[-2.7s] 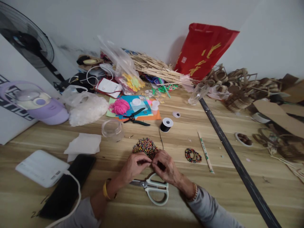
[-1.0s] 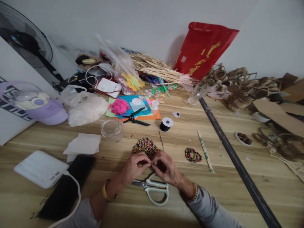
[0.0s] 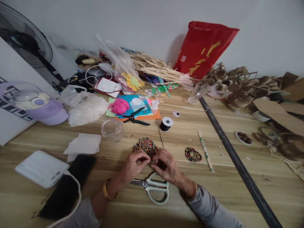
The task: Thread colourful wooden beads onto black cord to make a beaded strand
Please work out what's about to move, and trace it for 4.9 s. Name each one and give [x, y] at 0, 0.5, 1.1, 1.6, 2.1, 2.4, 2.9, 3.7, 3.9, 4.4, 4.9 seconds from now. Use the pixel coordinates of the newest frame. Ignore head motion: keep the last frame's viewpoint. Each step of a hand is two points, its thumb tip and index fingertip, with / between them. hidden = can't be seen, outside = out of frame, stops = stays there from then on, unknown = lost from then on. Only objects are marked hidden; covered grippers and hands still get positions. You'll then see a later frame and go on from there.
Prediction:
right hand: [152, 165]/[153, 162] [156, 160]/[155, 162] [157, 158]/[157, 161] [157, 158]/[156, 161] [157, 159]/[156, 161] [157, 159]/[156, 161] [156, 160]/[155, 162] stops

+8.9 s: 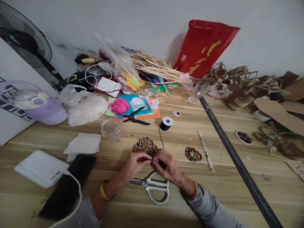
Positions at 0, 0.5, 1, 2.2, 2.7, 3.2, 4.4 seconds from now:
left hand: [150, 161]/[152, 161] [149, 162]/[150, 162] [150, 162]/[152, 162] [150, 161]/[151, 164] [151, 159]/[150, 162] [151, 160]/[151, 163] [144, 153]/[145, 155]

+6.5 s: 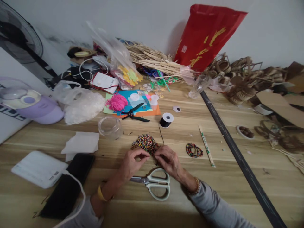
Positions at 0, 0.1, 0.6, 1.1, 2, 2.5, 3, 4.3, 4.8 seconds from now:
right hand: [157, 156]/[155, 158] [157, 157]/[155, 159] [156, 159]/[155, 161] [155, 160]/[154, 162] [155, 160]/[154, 162] [155, 160]/[154, 163] [154, 161]/[153, 162] [153, 164]/[153, 164] [153, 167]/[154, 163]

